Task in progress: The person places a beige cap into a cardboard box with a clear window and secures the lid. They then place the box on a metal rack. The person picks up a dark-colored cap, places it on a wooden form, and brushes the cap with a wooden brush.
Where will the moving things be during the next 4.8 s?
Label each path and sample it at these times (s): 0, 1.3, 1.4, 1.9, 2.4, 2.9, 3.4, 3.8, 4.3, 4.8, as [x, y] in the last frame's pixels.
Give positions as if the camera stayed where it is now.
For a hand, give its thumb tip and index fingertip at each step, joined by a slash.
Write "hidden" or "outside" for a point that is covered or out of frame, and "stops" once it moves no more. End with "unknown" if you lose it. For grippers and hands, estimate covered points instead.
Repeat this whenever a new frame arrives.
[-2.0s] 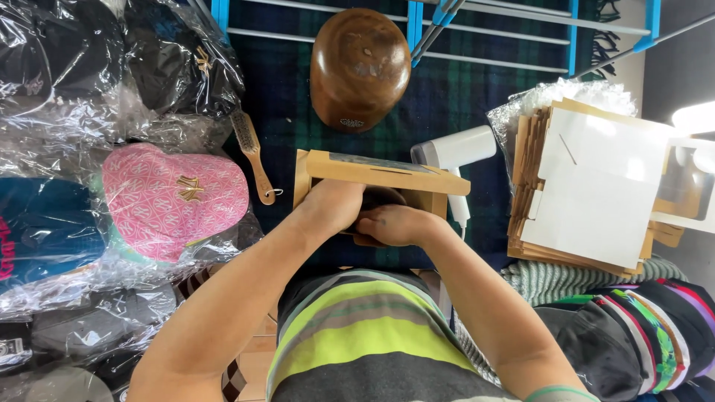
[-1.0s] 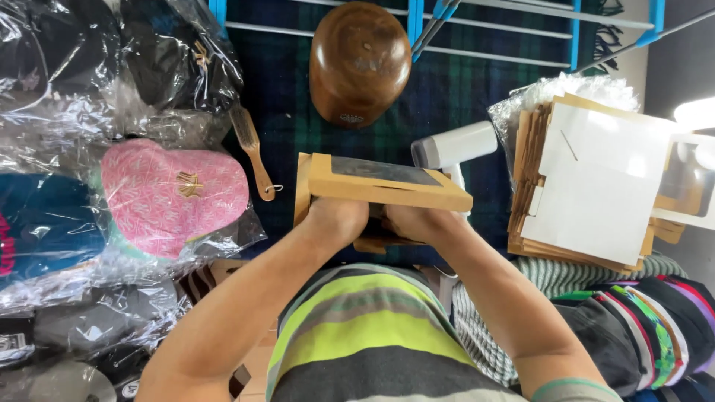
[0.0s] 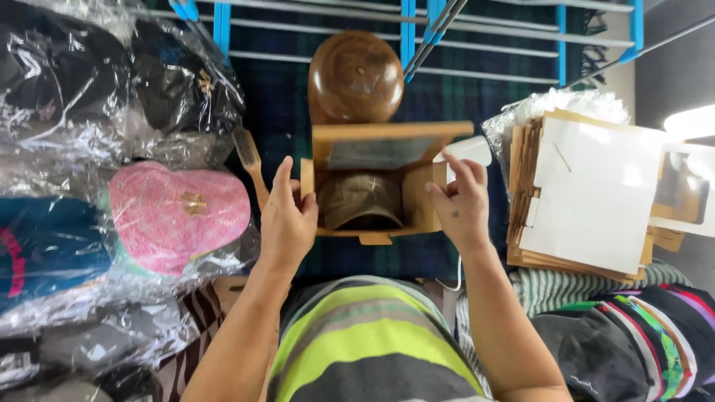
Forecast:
left hand: [307, 199]/[287, 163] [336, 207]/[317, 163] [336, 227]/[319, 177] [333, 224]/[327, 194] [339, 218]/[324, 185] [331, 217]/[330, 196] [333, 231]/[340, 209] [323, 224]/[339, 205] [340, 229]/[353, 214] [369, 234]/[370, 229]
right hand: [434, 186]/[447, 154] [441, 197]/[453, 164] [437, 224]/[447, 172] [411, 233]/[418, 203] [418, 226]/[424, 202] [425, 223]/[425, 204] [425, 225]/[423, 211] [417, 228]/[419, 214] [396, 230]/[389, 224] [389, 237]/[387, 231]

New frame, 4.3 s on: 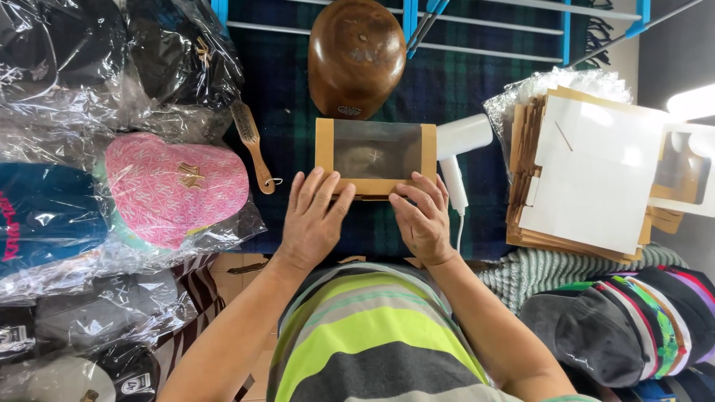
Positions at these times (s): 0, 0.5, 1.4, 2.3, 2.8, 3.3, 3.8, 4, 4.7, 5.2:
cardboard box with clear window: [375, 160] [375, 161] [375, 161] hidden hidden [437, 156] [527, 69] [515, 68] [447, 75] [317, 151]
beige cap: [363, 160] [363, 160] [363, 160] hidden hidden [435, 172] [493, 104] [487, 100] [409, 112] [282, 149]
left hand: [340, 199]/[354, 184] [369, 205]/[370, 199] [366, 196]/[365, 191] unknown

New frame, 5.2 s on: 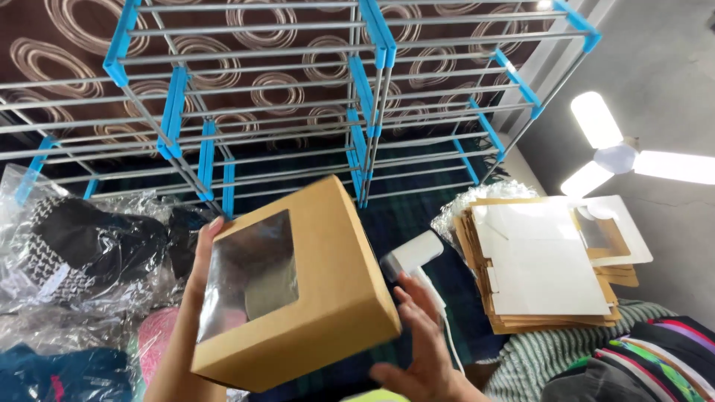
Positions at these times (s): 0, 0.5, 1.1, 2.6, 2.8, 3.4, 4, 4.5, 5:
cardboard box with clear window: [296, 285] [341, 236] [393, 200] outside outside outside outside outside outside
beige cap: [271, 290] [320, 235] [393, 211] outside outside outside outside outside outside
left hand: [223, 215]/[259, 226] [251, 194]/[286, 211] [347, 269]/[313, 212] [506, 9]/outside [508, 14]/outside [529, 7]/outside [513, 15]/outside [519, 9]/outside [515, 14]/outside
right hand: [375, 369]/[395, 310] [421, 280]/[437, 242] [465, 254]/[449, 215] outside outside outside outside outside outside

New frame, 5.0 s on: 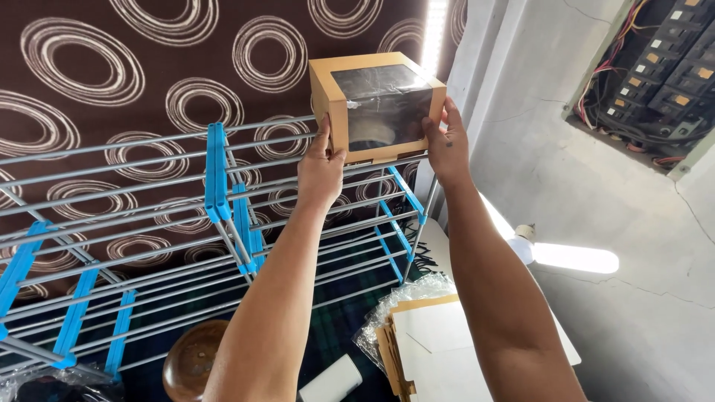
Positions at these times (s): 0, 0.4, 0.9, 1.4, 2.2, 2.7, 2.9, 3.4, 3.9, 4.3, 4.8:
cardboard box with clear window: [377, 107] [375, 103] [379, 105] [383, 111] [384, 112] [383, 132] [383, 132] hidden hidden hidden hidden
left hand: [345, 156]/[329, 118] [345, 145]/[322, 107] [344, 148]/[326, 116] [351, 161]/[332, 128] [349, 165]/[333, 142] [358, 377]/[342, 393] outside outside outside outside outside
right hand: [426, 114]/[444, 93] [394, 156]/[415, 97] [391, 154]/[416, 119] [386, 162]/[440, 110] [438, 143]/[441, 131] [447, 293]/[441, 291] outside outside outside outside outside

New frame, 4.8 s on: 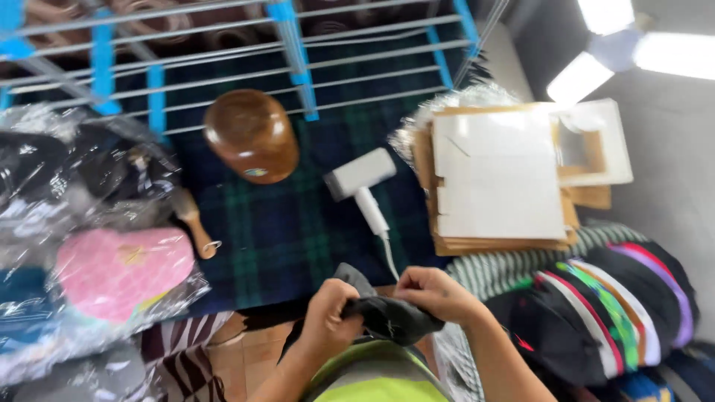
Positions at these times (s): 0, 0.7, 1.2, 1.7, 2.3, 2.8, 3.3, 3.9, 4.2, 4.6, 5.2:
dark gray cap: [385, 313] [246, 300] [246, 300] [246, 300] [246, 300] [283, 303] [285, 246] [269, 224] [273, 235] stops
rounded wooden hat form: [250, 136] [239, 153] [248, 196] [252, 213] [196, 212] [196, 212] [196, 212] hidden hidden hidden hidden
left hand: [354, 309]/[357, 301] [209, 152]/[197, 159] [224, 205]/[210, 209] [239, 225]/[223, 227] [202, 283]/[222, 293] [220, 291]/[226, 316] [251, 248]/[235, 241] [231, 205]/[239, 199] [235, 196]/[245, 188] [209, 222]/[220, 220] [225, 245]/[215, 228]
right hand: [393, 293]/[399, 299] [227, 139]/[272, 123] [253, 187]/[292, 164] [263, 208]/[299, 186] [292, 249]/[286, 260] [293, 310]/[290, 298] [307, 209]/[308, 204] [296, 190]/[281, 188] [286, 176]/[279, 173] [321, 180]/[318, 181] [325, 215]/[321, 194]

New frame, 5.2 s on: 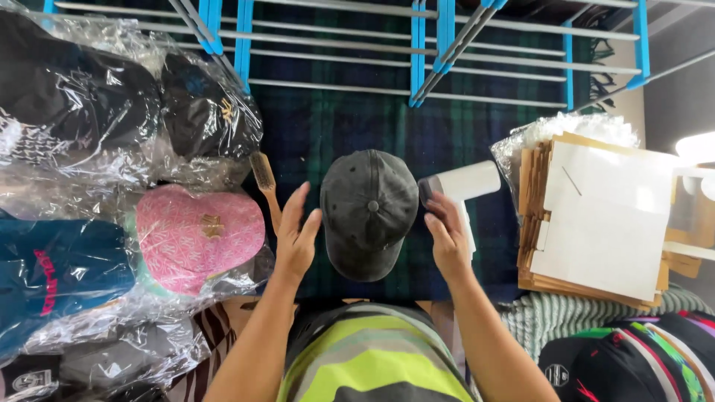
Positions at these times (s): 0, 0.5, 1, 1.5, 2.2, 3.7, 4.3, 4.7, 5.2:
wooden brush: [267, 189] [267, 189] [267, 189] [267, 189] [267, 189] [267, 189] [275, 188] [318, 211] [391, 174]
left hand: [322, 210]/[313, 186] [355, 158]/[358, 156] [334, 183]/[332, 165] [335, 184]/[330, 169] [324, 231]/[326, 224] [350, 200]/[333, 168] [285, 213]/[271, 204] [355, 244]/[356, 232] [342, 255]/[342, 247]
right hand: [428, 220]/[429, 195] [398, 161]/[380, 158] [416, 188]/[408, 170] [420, 194]/[408, 177] [426, 188]/[420, 171] [419, 196]/[419, 176] [398, 224]/[401, 212] [359, 255]/[353, 215] [409, 192]/[404, 178]

